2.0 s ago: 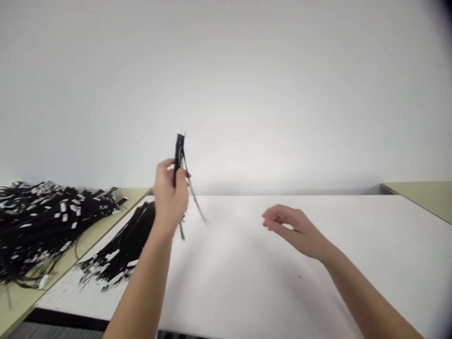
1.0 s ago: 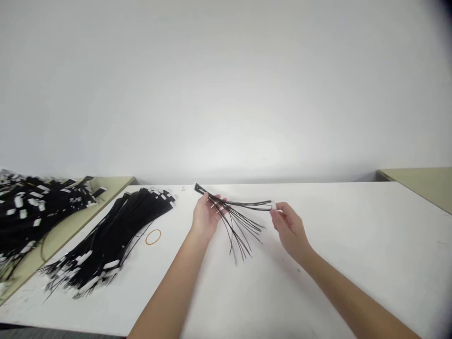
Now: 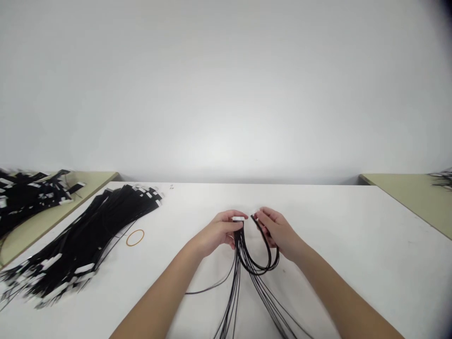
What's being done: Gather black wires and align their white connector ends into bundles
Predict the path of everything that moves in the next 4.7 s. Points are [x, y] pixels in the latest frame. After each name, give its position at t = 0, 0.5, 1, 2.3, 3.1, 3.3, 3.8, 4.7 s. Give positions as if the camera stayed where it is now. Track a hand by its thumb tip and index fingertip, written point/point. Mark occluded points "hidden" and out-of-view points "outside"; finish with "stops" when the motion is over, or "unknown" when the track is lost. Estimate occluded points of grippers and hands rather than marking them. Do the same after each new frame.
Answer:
black wire harness with white connectors: [246, 259] [245, 262] [244, 264] [239, 225] [237, 233] [240, 240] [239, 237] [239, 235]
left hand: [244, 222]/[248, 221] [249, 218]/[244, 232] [244, 214]/[238, 227] [212, 192]/[213, 202] [219, 194]/[220, 207] [224, 197]/[224, 211] [220, 194]/[221, 209] [216, 196]/[219, 210]
right hand: [257, 211]/[259, 221] [249, 221]/[248, 231] [249, 231]/[249, 229] [308, 197]/[291, 205] [268, 215]/[270, 216] [252, 226]/[249, 227] [248, 218]/[253, 204] [263, 216]/[258, 209]

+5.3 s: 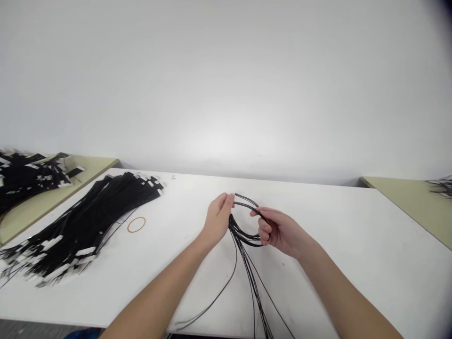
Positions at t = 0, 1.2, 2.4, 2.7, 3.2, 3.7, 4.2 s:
black wire harness with white connectors: [244, 239] [251, 233] [239, 214] [227, 214] [245, 224] [255, 228] [257, 227]
left hand: [233, 195]/[232, 209] [237, 196]/[235, 209] [222, 184]/[221, 194] [209, 179]/[211, 187] [234, 193]/[236, 204] [242, 199]/[245, 209] [245, 202]/[247, 211]
right hand: [260, 211]/[252, 217] [244, 225]/[246, 233] [270, 215]/[268, 213] [278, 243]/[268, 234] [271, 196]/[269, 207] [259, 206]/[257, 209] [256, 210]/[256, 225]

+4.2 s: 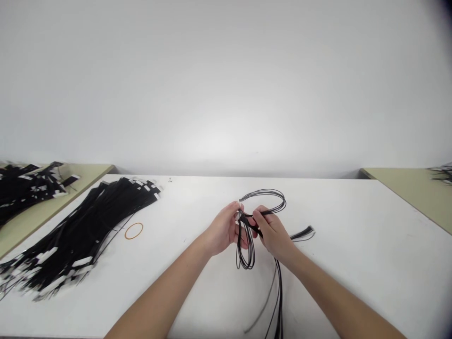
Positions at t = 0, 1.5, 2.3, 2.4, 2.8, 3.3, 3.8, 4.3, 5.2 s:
black wire harness with white connectors: [256, 228] [255, 226] [257, 238] [257, 239] [259, 237] [261, 237] [260, 239] [261, 243] [263, 244]
right hand: [253, 210]/[255, 225] [252, 226]/[247, 226] [250, 221]/[260, 228] [255, 221]/[263, 225] [290, 225]/[279, 223] [289, 189]/[286, 182] [271, 210]/[269, 212] [268, 215]/[269, 221] [268, 215]/[269, 221]

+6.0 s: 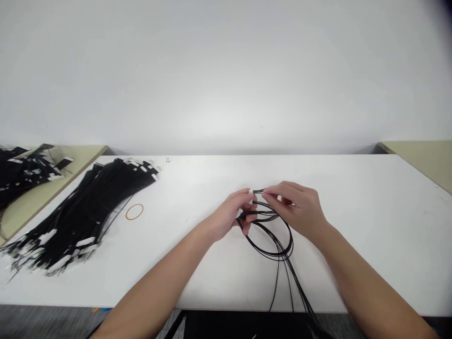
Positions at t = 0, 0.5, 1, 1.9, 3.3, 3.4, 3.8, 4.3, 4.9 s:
black wire harness with white connectors: [271, 232] [272, 234] [267, 215] [267, 211] [269, 216] [270, 217] [272, 219] stops
left hand: [255, 194]/[253, 205] [256, 195]/[256, 204] [240, 180]/[246, 193] [241, 180]/[249, 192] [245, 184]/[251, 197] [247, 184]/[253, 197] [250, 186]/[257, 199] [251, 187]/[257, 200] [254, 189]/[260, 202]
right hand: [269, 197]/[267, 198] [268, 199]/[266, 202] [278, 184]/[277, 186] [256, 207]/[256, 209] [327, 156]/[318, 155] [306, 169]/[306, 166] [275, 194]/[276, 198] [277, 196]/[278, 200] [273, 194]/[271, 196]

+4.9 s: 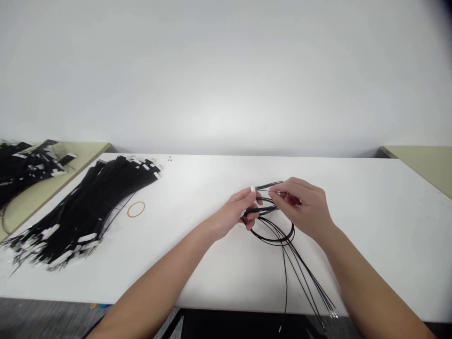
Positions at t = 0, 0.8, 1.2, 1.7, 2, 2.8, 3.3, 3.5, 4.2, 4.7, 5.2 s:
black wire harness with white connectors: [273, 222] [272, 210] [271, 208] [270, 203] [271, 206] [274, 212] [279, 219] [278, 219] [278, 219] [277, 220] [279, 225]
left hand: [256, 190]/[262, 203] [243, 179]/[251, 193] [241, 180]/[250, 193] [240, 179]/[250, 190] [243, 181]/[253, 190] [248, 184]/[255, 197] [253, 188]/[260, 199] [253, 187]/[261, 200] [254, 187]/[261, 201] [256, 189]/[261, 204] [261, 195]/[268, 208]
right hand: [275, 195]/[273, 197] [280, 189]/[279, 185] [257, 207]/[257, 211] [261, 204]/[259, 205] [269, 207]/[268, 207] [339, 160]/[332, 156] [285, 193]/[285, 198] [284, 194]/[285, 199] [284, 194]/[285, 201] [284, 193]/[285, 200] [277, 196]/[276, 202]

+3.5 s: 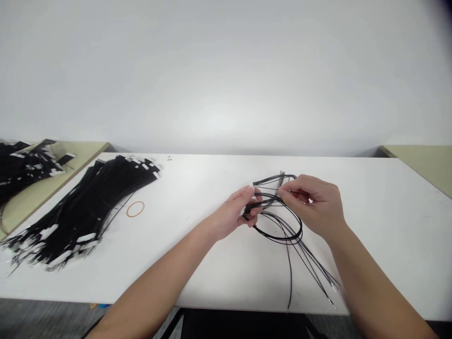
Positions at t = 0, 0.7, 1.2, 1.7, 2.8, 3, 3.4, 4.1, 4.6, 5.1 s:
black wire harness with white connectors: [278, 218] [278, 219] [277, 219] [279, 224] [273, 208] [270, 199] [268, 199] [274, 209] [275, 211] [276, 214]
left hand: [253, 186]/[260, 200] [254, 187]/[261, 200] [256, 189]/[261, 203] [261, 194]/[268, 207] [242, 180]/[251, 194] [239, 177]/[248, 189] [239, 177]/[249, 188] [246, 181]/[254, 194] [249, 183]/[256, 196] [253, 186]/[259, 199]
right hand: [284, 193]/[284, 198] [283, 193]/[285, 200] [284, 193]/[285, 199] [276, 195]/[276, 201] [284, 184]/[284, 182] [264, 204]/[265, 205] [266, 202]/[265, 205] [307, 176]/[295, 171] [329, 163]/[319, 159] [287, 196]/[286, 201]

